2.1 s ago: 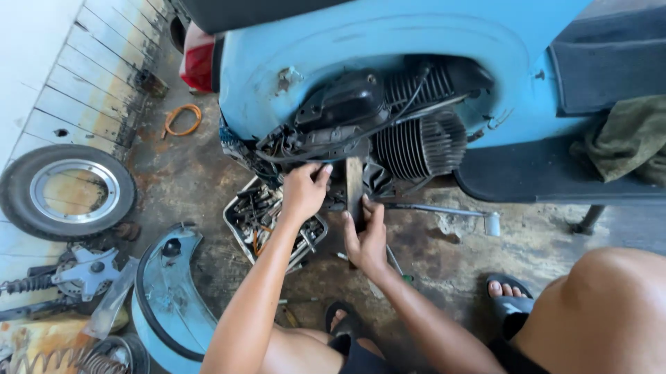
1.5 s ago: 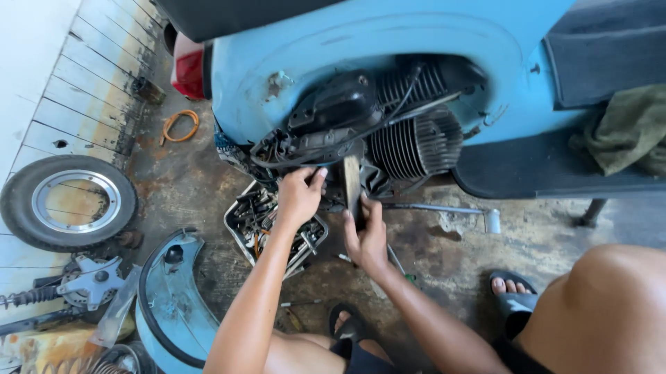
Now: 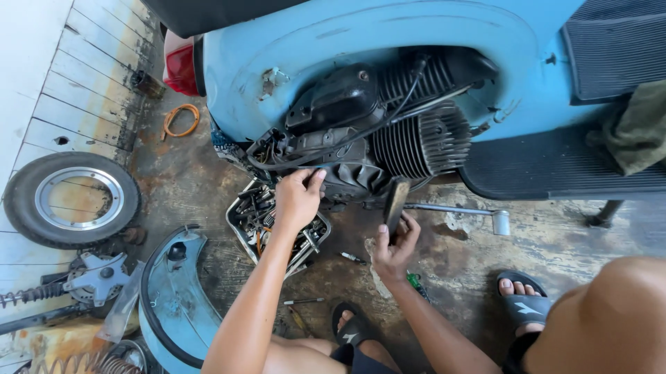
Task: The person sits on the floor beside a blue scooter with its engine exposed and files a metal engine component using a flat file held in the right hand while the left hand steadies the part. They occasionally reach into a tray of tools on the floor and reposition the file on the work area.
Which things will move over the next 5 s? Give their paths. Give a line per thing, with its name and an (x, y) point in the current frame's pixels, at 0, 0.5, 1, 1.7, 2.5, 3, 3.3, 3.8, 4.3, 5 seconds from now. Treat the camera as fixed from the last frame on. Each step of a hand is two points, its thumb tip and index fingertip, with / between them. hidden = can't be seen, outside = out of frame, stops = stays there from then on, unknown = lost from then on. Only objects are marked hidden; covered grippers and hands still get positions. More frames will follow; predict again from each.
flat rectangular file: (394, 208) (395, 208) (353, 193) (358, 196) (362, 196) (359, 195) (359, 193) (359, 193) (362, 205) (359, 201)
right hand: (384, 228)/(402, 214) (390, 225)/(404, 212) (351, 216)/(368, 198) (351, 219)/(366, 205) stops

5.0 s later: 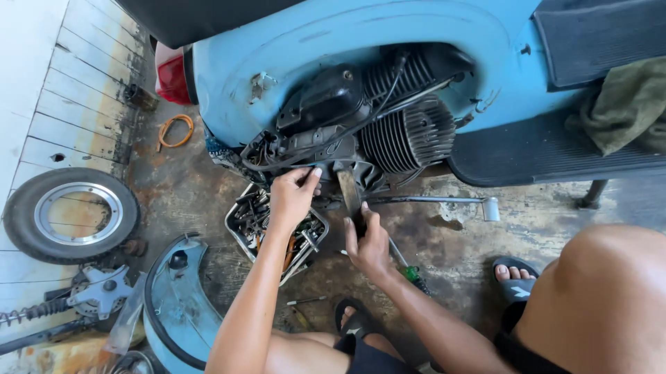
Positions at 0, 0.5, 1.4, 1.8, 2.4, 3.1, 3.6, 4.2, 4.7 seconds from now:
flat rectangular file: (352, 202) (350, 193) (350, 193) (353, 200) (353, 190) (355, 196) (354, 195) (393, 202) (387, 208)
right hand: (348, 221)/(360, 209) (344, 220)/(359, 206) (346, 216)/(359, 203) (349, 220)/(363, 206) (348, 217)/(361, 202) (348, 219)/(362, 206) (348, 217)/(362, 203) (387, 221)/(402, 208) (381, 224)/(396, 211)

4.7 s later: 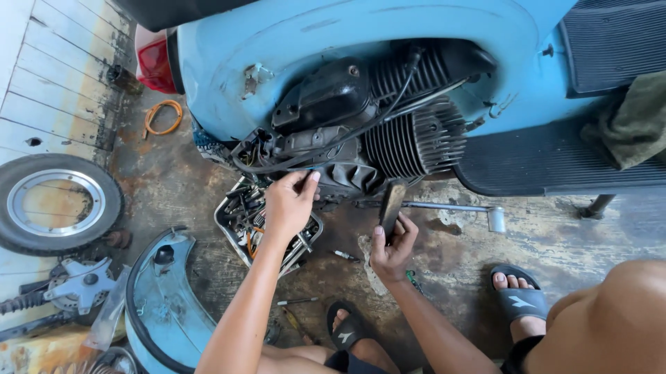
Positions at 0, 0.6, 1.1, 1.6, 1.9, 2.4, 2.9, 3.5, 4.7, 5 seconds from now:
flat rectangular file: (390, 211) (388, 207) (367, 213) (356, 200) (359, 199) (375, 206) (385, 203) (380, 202) stops
left hand: (317, 176)/(315, 177) (351, 172)/(321, 173) (317, 172)/(318, 174) (317, 172)/(316, 175) (322, 172)/(316, 173) (342, 174)/(319, 179) stops
right hand: (382, 227)/(400, 214) (378, 229)/(394, 214) (359, 231)/(376, 210) (355, 222)/(367, 203) (355, 222)/(367, 198) (368, 228)/(383, 205) (376, 226)/(392, 201) (374, 226)/(388, 203) stops

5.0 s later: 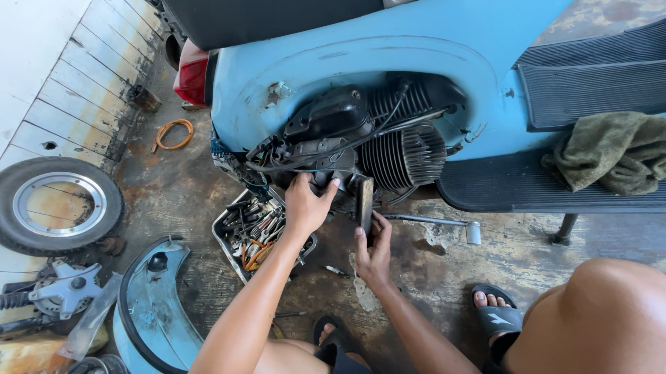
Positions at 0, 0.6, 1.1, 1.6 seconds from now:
flat rectangular file: (365, 207) (360, 206) (353, 200) (352, 205)
left hand: (335, 181)/(317, 186) (332, 181)/(318, 186) (316, 181)/(318, 181) (312, 180)/(314, 177)
right hand: (362, 230)/(371, 214) (355, 227)/(368, 209) (350, 220)/(361, 204) (351, 226)/(363, 211)

